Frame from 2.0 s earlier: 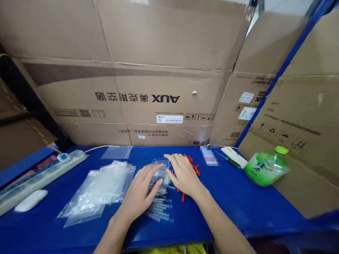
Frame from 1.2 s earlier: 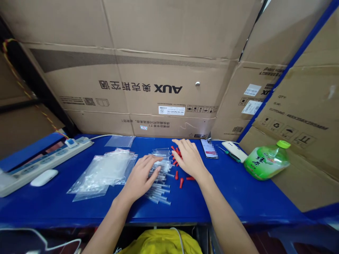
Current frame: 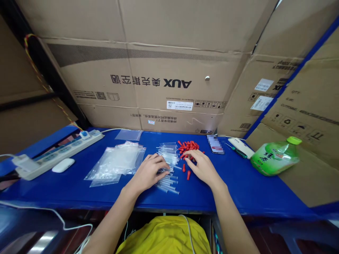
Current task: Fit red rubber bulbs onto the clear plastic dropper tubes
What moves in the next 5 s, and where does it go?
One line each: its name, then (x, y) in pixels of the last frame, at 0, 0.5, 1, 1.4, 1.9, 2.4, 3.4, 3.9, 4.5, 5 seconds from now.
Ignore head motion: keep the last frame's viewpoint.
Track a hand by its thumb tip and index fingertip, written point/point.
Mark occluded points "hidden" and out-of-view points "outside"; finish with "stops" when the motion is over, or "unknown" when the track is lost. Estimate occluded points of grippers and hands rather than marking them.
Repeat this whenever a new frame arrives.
clear plastic dropper tube: hidden hidden (167, 160) (172, 161) (172, 165) (168, 161) stops
red rubber bulb: hidden hidden hidden hidden hidden (197, 171) (175, 160) stops
left hand: (170, 172)/(169, 171) (169, 168)/(170, 167) (164, 159)/(162, 160) (169, 163)/(169, 165) (174, 168)/(177, 166) (170, 163)/(170, 162) (168, 161)/(170, 161) (170, 163)/(173, 163) (169, 164)/(172, 164) (170, 163)/(172, 160)
right hand: (187, 159)/(183, 157) (187, 159)/(183, 158) (181, 163)/(179, 152) (182, 160)/(181, 155) (176, 165)/(177, 167) (198, 174)/(198, 169) (175, 163)/(174, 161) stops

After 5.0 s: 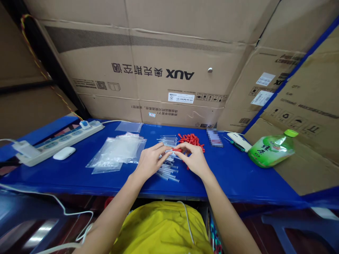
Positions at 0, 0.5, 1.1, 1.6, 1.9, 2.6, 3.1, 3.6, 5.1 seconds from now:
clear plastic dropper tube: (169, 150) (171, 148) (171, 150) (171, 150) (170, 151) (170, 151) (171, 150) (170, 150) (164, 133)
red rubber bulb: (177, 150) (178, 148) (179, 150) (178, 150) (176, 151) (175, 150) (176, 149) (176, 149) (172, 128)
left hand: (171, 152)/(173, 150) (169, 150)/(172, 150) (169, 153)/(173, 152) (172, 152)/(175, 152) (171, 153)/(172, 155) (171, 152)/(172, 156) (170, 151)/(172, 155) (170, 151)/(171, 154) (173, 159)/(173, 160)
right hand: (175, 152)/(174, 150) (177, 150)/(177, 148) (176, 154)/(176, 151) (175, 154)/(175, 149) (175, 154)/(175, 150) (178, 152)/(178, 149) (178, 148)/(179, 146) (177, 152)/(178, 148) (169, 131)/(169, 131)

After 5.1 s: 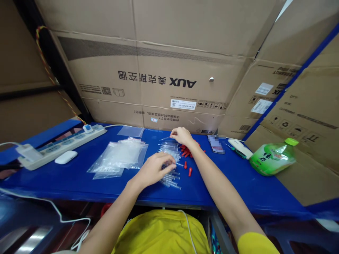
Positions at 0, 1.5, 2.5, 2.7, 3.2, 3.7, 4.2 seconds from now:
clear plastic dropper tube: (165, 138) (169, 174) stops
red rubber bulb: (174, 134) (180, 179) stops
clear plastic dropper tube: hidden hidden (167, 164) (167, 158) (171, 154) (171, 156) (171, 158)
red rubber bulb: (190, 171) (190, 171) (189, 159) (191, 155) (181, 155) (179, 156) (178, 158)
left hand: (175, 166)/(175, 166) (168, 164)/(167, 163) (167, 163)/(167, 165) (169, 160)/(168, 161) (170, 158)/(172, 158) (170, 159)/(173, 160) (171, 161)/(175, 161)
right hand: (170, 137)/(171, 137) (188, 163)/(188, 163) (189, 156)/(187, 156) (189, 155)/(191, 155) (179, 158)/(180, 155) (177, 159)/(179, 157) (176, 160)/(179, 157)

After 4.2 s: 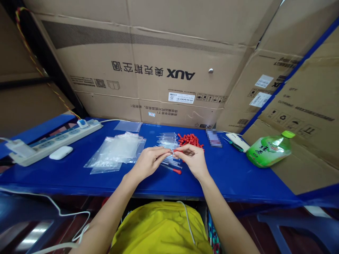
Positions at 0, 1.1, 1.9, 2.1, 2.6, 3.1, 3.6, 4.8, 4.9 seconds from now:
clear plastic dropper tube: (169, 152) (169, 151) (170, 151) (172, 137) (172, 131) (169, 135) stops
red rubber bulb: (176, 151) (175, 151) (178, 150) (180, 135) (179, 130) (176, 135) (177, 133) stops
left hand: (169, 155)/(173, 154) (169, 156)/(173, 155) (170, 154)/(174, 154) (173, 137)/(175, 138) (176, 132)/(177, 134) (174, 134)/(174, 139) (174, 134)/(175, 140) (172, 133)/(173, 135) (172, 133)/(173, 135)
right hand: (174, 153)/(177, 151) (174, 154)/(175, 152) (175, 153)/(175, 150) (177, 138)/(176, 137) (177, 132)/(176, 131) (176, 136)/(174, 135) (178, 134)/(175, 134) stops

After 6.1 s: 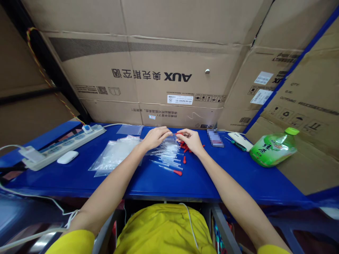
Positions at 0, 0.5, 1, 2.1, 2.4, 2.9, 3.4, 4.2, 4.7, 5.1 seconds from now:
clear plastic dropper tube: (172, 134) (172, 134) (173, 135) (171, 134) (172, 134) (172, 135) (171, 133) (170, 156) (167, 165) (167, 165)
red rubber bulb: (180, 133) (179, 133) (179, 133) (178, 134) (179, 133) (178, 133) (176, 133) (179, 153) (176, 166) (176, 165)
left hand: (171, 133)/(172, 136) (172, 134)/(173, 136) (172, 134)/(173, 138) (172, 134)/(174, 135) (172, 135)/(174, 136) (172, 135)/(175, 137) (173, 134)/(174, 136) (170, 145)/(167, 146) (162, 166)/(165, 164) (163, 160)/(165, 161)
right hand: (176, 136)/(177, 134) (177, 136)/(176, 134) (176, 137)/(176, 134) (177, 136)/(177, 134) (177, 136)/(176, 134) (177, 136)/(176, 135) (176, 136)/(175, 134) (176, 158)/(176, 156) (174, 172)/(176, 170) (170, 177)/(173, 170)

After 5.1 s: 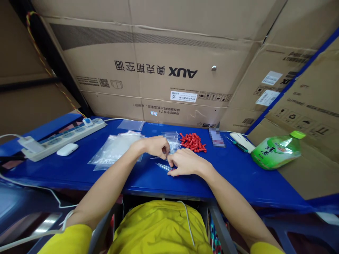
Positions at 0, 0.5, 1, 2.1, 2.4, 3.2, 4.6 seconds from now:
clear plastic dropper tube: (166, 153) (170, 135) (175, 133) stops
red rubber bulb: hidden hidden hidden (186, 153) (182, 135) (179, 131) (180, 133)
left hand: (163, 157)/(165, 158) (169, 139)/(170, 139) (175, 136)/(175, 136) stops
right hand: (169, 175)/(173, 168) (171, 171)/(174, 165) (170, 164)/(174, 160) (186, 159)/(184, 158) (182, 137)/(181, 137) (179, 132)/(180, 132) (180, 136)/(180, 134)

